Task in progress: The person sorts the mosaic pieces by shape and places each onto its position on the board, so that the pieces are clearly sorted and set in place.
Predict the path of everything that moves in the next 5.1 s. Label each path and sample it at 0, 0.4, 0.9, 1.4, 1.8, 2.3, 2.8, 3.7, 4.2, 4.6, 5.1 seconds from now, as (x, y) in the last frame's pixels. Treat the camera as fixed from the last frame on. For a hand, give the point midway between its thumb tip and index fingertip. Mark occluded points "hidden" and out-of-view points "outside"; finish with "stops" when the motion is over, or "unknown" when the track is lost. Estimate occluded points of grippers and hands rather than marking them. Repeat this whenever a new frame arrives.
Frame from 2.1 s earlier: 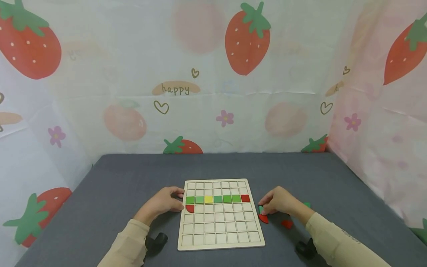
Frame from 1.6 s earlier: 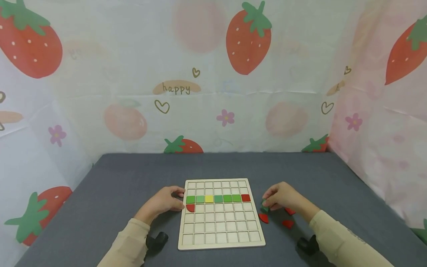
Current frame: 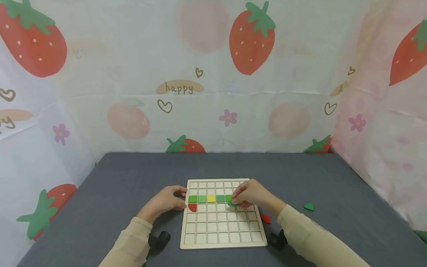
green quarter-circle mosaic piece: (233, 204) (224, 204) (216, 204) (207, 204) (203, 205) stops
right hand: (228, 196) (222, 197) (214, 198) (207, 198) (203, 199) (203, 200) (215, 192) (251, 198) (258, 204) (260, 209) (260, 211)

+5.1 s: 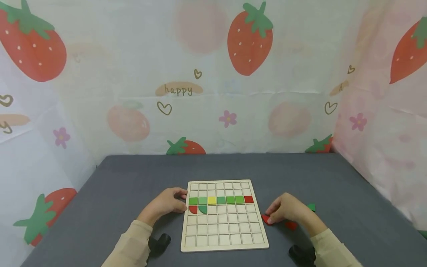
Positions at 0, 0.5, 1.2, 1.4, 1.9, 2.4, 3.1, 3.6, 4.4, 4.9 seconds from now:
red quarter-circle mosaic piece: (266, 219) (266, 218) (266, 219) (266, 218) (265, 214) (258, 210) (237, 207) (227, 207) (213, 207) (213, 208)
right hand: (261, 213) (262, 214) (262, 212) (262, 211) (260, 208) (253, 204) (234, 201) (224, 199) (213, 201) (213, 202)

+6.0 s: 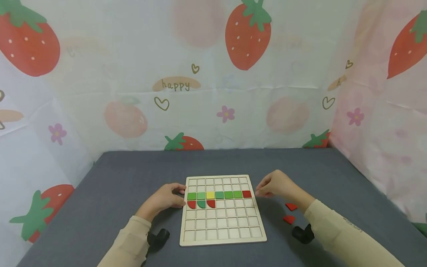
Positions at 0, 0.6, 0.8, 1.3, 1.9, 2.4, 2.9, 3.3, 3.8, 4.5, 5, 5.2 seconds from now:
red quarter-circle mosaic piece: (292, 207) (292, 207) (292, 207) (292, 207) (289, 206) (284, 205) (269, 200) (258, 199) (245, 198) (229, 200) (222, 202) (221, 202)
right hand: (251, 189) (269, 193) (274, 194) (281, 199) (281, 202) (273, 197) (260, 194) (249, 192) (239, 192) (226, 195) (220, 196) (219, 196)

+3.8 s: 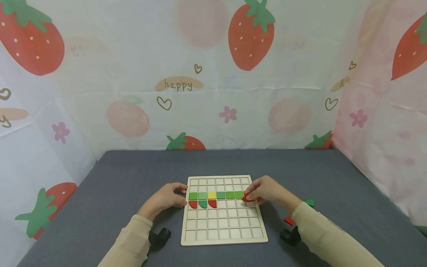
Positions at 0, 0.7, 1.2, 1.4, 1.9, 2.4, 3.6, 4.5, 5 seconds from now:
red quarter-circle mosaic piece: (247, 199) (230, 200) (223, 202) stops
right hand: (241, 192) (227, 195) (221, 196) (220, 196) (221, 197) (227, 195) (269, 202) (282, 213) (282, 215)

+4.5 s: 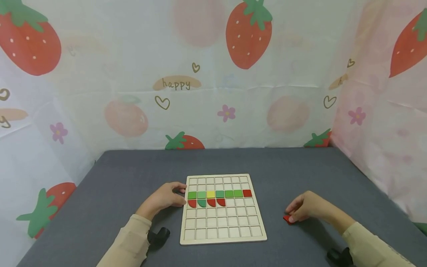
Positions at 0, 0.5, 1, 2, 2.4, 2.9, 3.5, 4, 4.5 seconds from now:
red quarter-circle mosaic piece: (288, 219) (288, 218) (284, 215) (260, 205) (254, 204) (243, 202) (235, 202) (231, 202) (231, 201)
right hand: (280, 212) (281, 214) (274, 207) (250, 199) (245, 198) (238, 196) (231, 196) stops

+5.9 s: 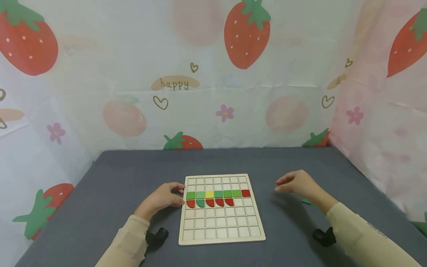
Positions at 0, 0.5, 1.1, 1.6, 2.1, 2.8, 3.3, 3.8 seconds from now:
green quarter-circle mosaic piece: (306, 201) (306, 201) (305, 200) (305, 198) (292, 191) (272, 195) (258, 197) (241, 201)
right hand: (268, 184) (286, 187) (297, 194) (295, 194) (282, 188) (262, 187) (250, 189) (238, 193)

